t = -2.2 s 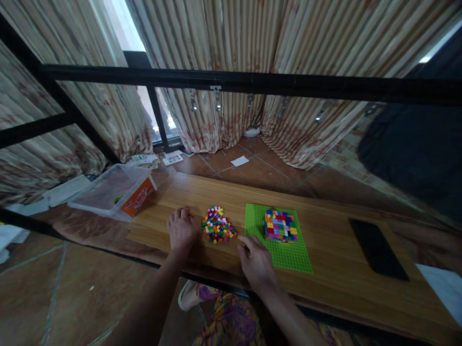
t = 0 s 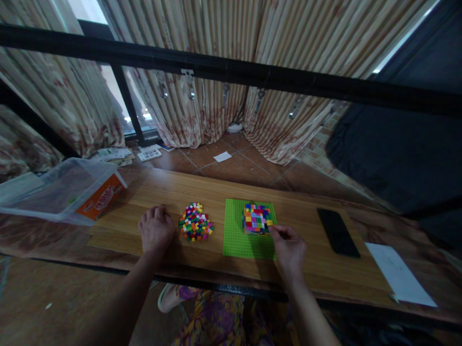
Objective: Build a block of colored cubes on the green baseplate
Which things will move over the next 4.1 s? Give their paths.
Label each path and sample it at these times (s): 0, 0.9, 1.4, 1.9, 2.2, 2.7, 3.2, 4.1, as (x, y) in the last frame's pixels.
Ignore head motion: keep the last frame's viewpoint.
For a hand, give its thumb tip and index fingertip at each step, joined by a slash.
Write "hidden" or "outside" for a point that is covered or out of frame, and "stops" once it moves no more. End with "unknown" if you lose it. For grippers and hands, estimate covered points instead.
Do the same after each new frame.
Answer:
small dark cube: hidden hidden hidden hidden (197, 239) (259, 240) (274, 229) (270, 227)
right hand: (271, 226)/(272, 228) (273, 234)/(275, 233) (226, 248)/(221, 247) (200, 241)/(197, 241) (200, 238)/(197, 242) (261, 245)/(258, 241) (275, 232)/(275, 230) (273, 230)/(272, 229)

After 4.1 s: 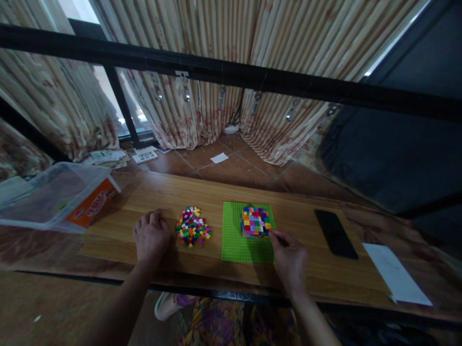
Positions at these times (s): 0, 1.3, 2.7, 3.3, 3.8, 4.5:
small green cube: hidden hidden hidden hidden (201, 234) (273, 216)
right hand: (272, 233)/(271, 233) (255, 252)/(278, 226) (253, 236)/(254, 202) (212, 244)/(205, 245) (204, 236)/(200, 242) (276, 216)/(272, 219)

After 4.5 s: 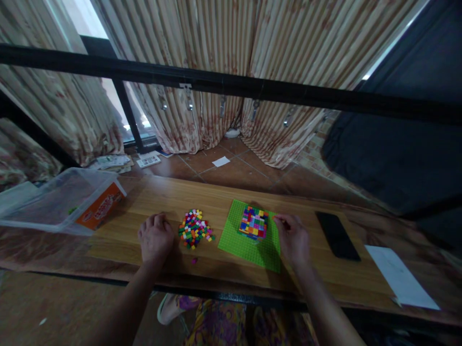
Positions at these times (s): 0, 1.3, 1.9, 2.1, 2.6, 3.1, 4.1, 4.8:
small colored cube: hidden hidden hidden hidden (208, 234) (209, 234) (224, 241) (268, 213)
right hand: (276, 218)/(272, 220) (267, 217)/(263, 220) (210, 244)/(206, 243) (208, 240)/(205, 242) (212, 235)/(208, 235) (213, 237)/(208, 237) (231, 247)/(221, 241) (271, 217)/(267, 215)

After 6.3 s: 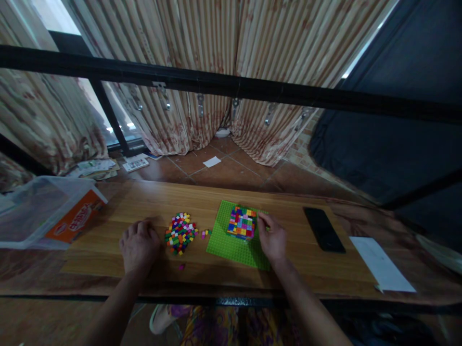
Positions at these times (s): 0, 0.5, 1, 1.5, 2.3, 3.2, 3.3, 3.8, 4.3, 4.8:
small magenta cube: hidden hidden hidden hidden hidden (181, 247) (181, 246) (198, 242) (250, 215) (245, 213)
right hand: (261, 220)/(256, 215) (241, 243)/(258, 209) (249, 241)/(259, 205) (214, 270)/(211, 263) (195, 246)/(190, 248) (182, 250)/(181, 253) (182, 250)/(181, 252) (200, 245)/(196, 245) (253, 216)/(248, 214) (247, 215)/(244, 214)

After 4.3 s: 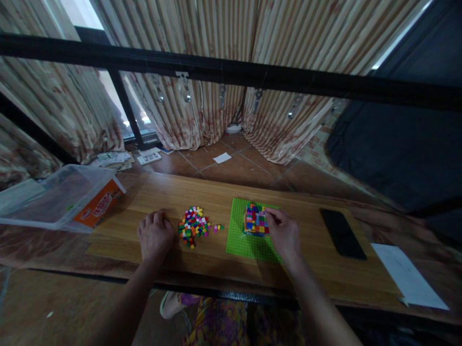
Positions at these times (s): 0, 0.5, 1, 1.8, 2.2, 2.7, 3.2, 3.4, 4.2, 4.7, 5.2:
small purple cube: hidden hidden hidden hidden hidden hidden hidden hidden (204, 238) (261, 217) (261, 207)
right hand: (268, 214)/(263, 212) (261, 212)/(257, 211) (263, 212)/(258, 213) (265, 213)/(259, 212) (239, 248)/(232, 245) (203, 237)/(197, 236) (205, 232)/(198, 232) (202, 233)/(196, 233) (205, 240)/(202, 244) (266, 221)/(258, 218) (264, 212)/(256, 202)

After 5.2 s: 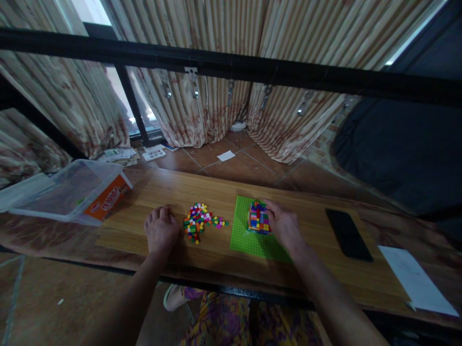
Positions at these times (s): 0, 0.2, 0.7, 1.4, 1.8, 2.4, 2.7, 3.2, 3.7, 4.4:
right hand: (269, 210)/(261, 200) (270, 210)/(261, 200) (270, 211)/(256, 197) (271, 204)/(271, 197) (267, 207)/(265, 202) (248, 223)/(243, 218) (196, 248)/(193, 243) (213, 233)/(209, 231) (211, 238)/(209, 241) (210, 233)/(206, 234)

